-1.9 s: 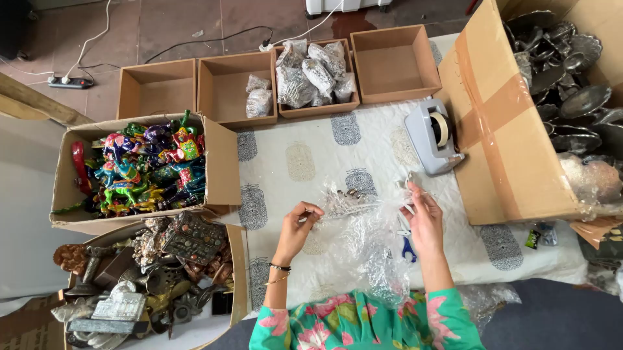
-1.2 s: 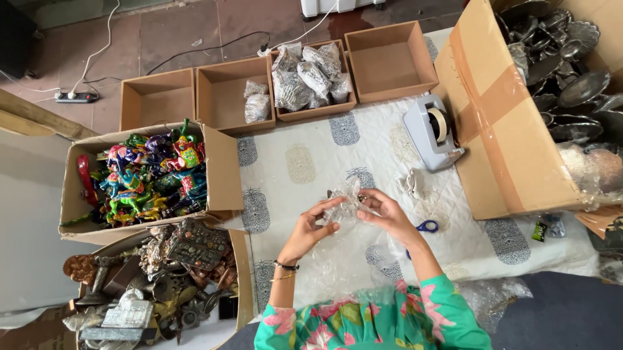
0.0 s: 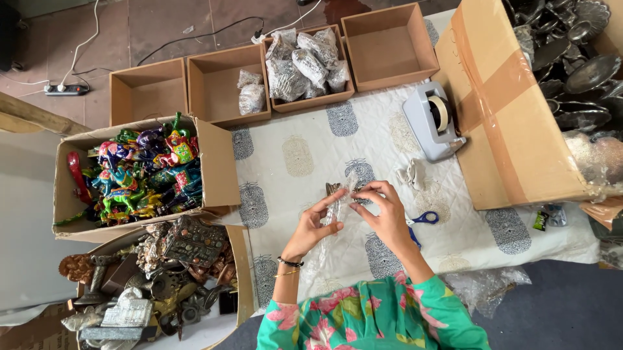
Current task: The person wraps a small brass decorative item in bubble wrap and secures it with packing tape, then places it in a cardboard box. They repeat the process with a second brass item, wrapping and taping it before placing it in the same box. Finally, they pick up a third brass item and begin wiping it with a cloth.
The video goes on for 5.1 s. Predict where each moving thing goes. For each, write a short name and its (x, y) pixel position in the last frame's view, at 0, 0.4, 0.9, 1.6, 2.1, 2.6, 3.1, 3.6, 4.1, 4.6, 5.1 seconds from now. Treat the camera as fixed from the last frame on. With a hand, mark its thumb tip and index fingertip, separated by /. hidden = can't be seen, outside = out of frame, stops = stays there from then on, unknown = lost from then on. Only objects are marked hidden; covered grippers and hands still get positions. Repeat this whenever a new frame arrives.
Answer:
clear bubble wrap sheet: (337, 226) (339, 218) (336, 224) (337, 238) (338, 243) (340, 238) (339, 237) (336, 245) (336, 250) (332, 250) (337, 243)
left hand: (343, 226)/(342, 191) (330, 200)/(333, 195) (330, 194)/(316, 195) (340, 199)/(323, 194) (331, 198)/(317, 199) (332, 198)/(321, 202) (344, 217)/(323, 194) (344, 226)/(325, 194) stops
right hand: (353, 206)/(356, 195) (351, 210)/(353, 205) (348, 225)/(349, 219) (346, 218)/(346, 213) (340, 225)/(343, 218) (341, 220)/(342, 214) (353, 213)/(355, 209) stops

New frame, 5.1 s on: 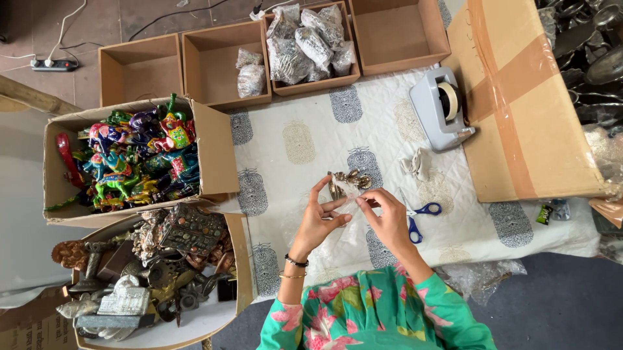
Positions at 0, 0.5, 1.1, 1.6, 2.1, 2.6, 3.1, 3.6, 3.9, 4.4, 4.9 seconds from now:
clear bubble wrap sheet: (341, 231) (346, 225) (346, 220) (348, 224) (343, 226) (346, 230) (349, 225) (348, 215) (347, 214) (325, 208) (332, 206)
left hand: (350, 217)/(329, 178) (349, 215)/(330, 182) (342, 201)/(322, 197) (347, 205)/(330, 204) (342, 203)/(320, 192) (342, 202)/(328, 191) (344, 203)/(328, 195) (347, 201)/(327, 196) (345, 201)/(327, 196) (297, 198)/(282, 193) (306, 196)/(290, 190)
right hand: (359, 201)/(362, 198) (368, 189)/(367, 190) (365, 193)/(362, 195) (369, 191)/(367, 193) (360, 203)/(355, 204) (350, 203)/(352, 196) (357, 195)/(358, 195) (367, 194)/(362, 194) (369, 193)/(365, 192) (436, 181)/(434, 181) (519, 214)/(520, 215)

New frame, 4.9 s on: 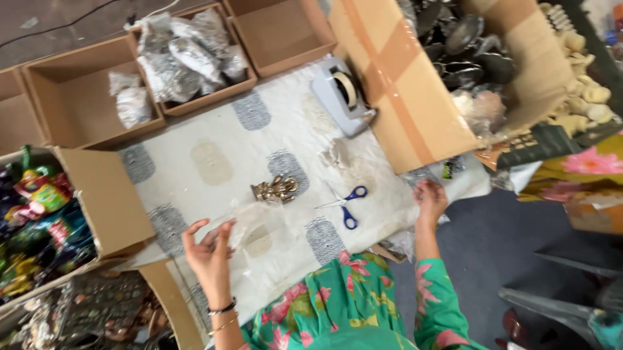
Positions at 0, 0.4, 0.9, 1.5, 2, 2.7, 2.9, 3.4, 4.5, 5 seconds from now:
clear bubble wrap sheet: (258, 226) (263, 231) (278, 228) (291, 247) (284, 240) (291, 217) (286, 212) (275, 231) (283, 261) (279, 262)
left hand: (226, 225)/(208, 223) (238, 223)/(222, 219) (262, 224)/(245, 202) (266, 240)/(249, 203) (255, 233)/(257, 214) (268, 248)/(258, 219) (242, 225)/(241, 221) (223, 218)/(229, 214) (251, 229)/(250, 223) (168, 220)/(164, 217)
right hand: (426, 180)/(426, 180) (456, 155)/(458, 154) (315, 198)/(317, 170) (293, 212)/(286, 219) (308, 207)/(309, 186) (317, 178)/(310, 180) (330, 173)/(323, 173) (318, 189)/(318, 175) (265, 232)/(270, 228) (281, 245)/(282, 241)

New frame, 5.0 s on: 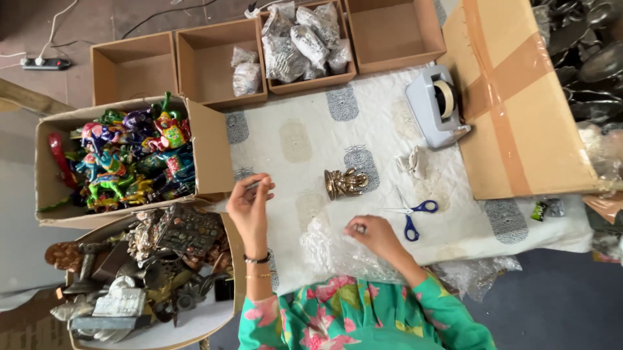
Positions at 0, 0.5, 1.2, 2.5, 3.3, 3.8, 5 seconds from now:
clear bubble wrap sheet: (343, 251) (353, 246) (356, 240) (338, 216) (344, 216) (342, 213) (361, 204)
left hand: (266, 181)/(264, 177) (277, 208)/(277, 205) (307, 217)/(301, 217) (205, 246)/(198, 240) (203, 230)/(193, 223) (204, 244)/(205, 241) (322, 199)/(335, 190)
right hand: (349, 236)/(351, 233) (366, 223)/(370, 220) (367, 217)/(369, 214) (370, 206)/(371, 204) (369, 203)/(371, 202) (368, 204)/(369, 203) (413, 184)/(409, 184)

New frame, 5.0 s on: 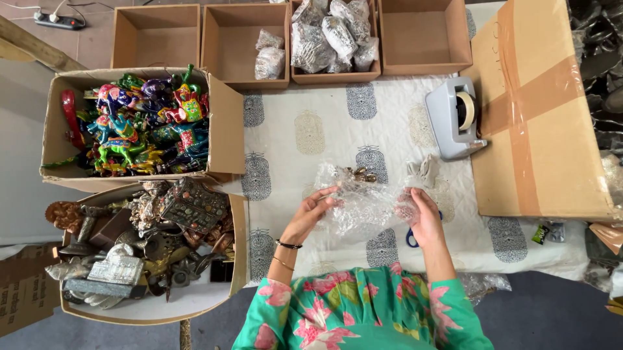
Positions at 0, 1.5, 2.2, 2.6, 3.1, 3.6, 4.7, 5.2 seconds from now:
clear bubble wrap sheet: (362, 204) (310, 190) (316, 194) (320, 185) (321, 190) (319, 191) (312, 203) (322, 207)
small brass figurine: (355, 178) (350, 181) (400, 183) (290, 198) (382, 177) (378, 183) (332, 187) (332, 187)
left hand: (326, 195)/(339, 187) (308, 225)/(307, 212) (336, 231)/(332, 204) (344, 225)/(334, 199) (340, 236)/(348, 210) (328, 245)/(312, 207) (281, 211)/(262, 198) (304, 237)/(302, 231)
right hand: (416, 191)/(411, 191) (347, 198)/(351, 163) (391, 197)/(407, 176) (294, 214)/(297, 187) (374, 193)/(388, 176) (376, 199)/(387, 180) (329, 248)/(325, 229) (333, 259)/(325, 241)

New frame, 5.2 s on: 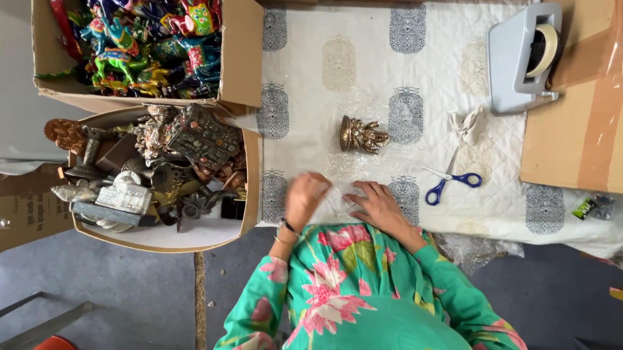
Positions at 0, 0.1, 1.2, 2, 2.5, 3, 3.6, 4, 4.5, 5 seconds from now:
clear bubble wrap sheet: (349, 160) (348, 161) (351, 156) (350, 153) (347, 159) (349, 169) (353, 152) (363, 147) (355, 146) (356, 133)
small brass figurine: (363, 136) (363, 136) (363, 136) (363, 136) (363, 136) (363, 136) (363, 136) (363, 136) (355, 146) (358, 147)
left hand: (325, 191)/(325, 185) (345, 213)/(341, 205) (339, 215)/(338, 212) (336, 217)/(337, 214) (349, 213)/(346, 206) (357, 202)/(349, 199) (355, 191)/(338, 145) (346, 163)/(351, 152) (349, 134)/(343, 132) (358, 146)/(355, 139)
right hand: (353, 216)/(347, 197) (353, 216)/(348, 196) (358, 215)/(349, 196) (358, 215)/(347, 198) (353, 208)/(352, 202) (363, 200)/(361, 193) (367, 173)/(367, 167) (359, 164)/(364, 151) (361, 159)/(370, 142) (369, 145)/(376, 148)

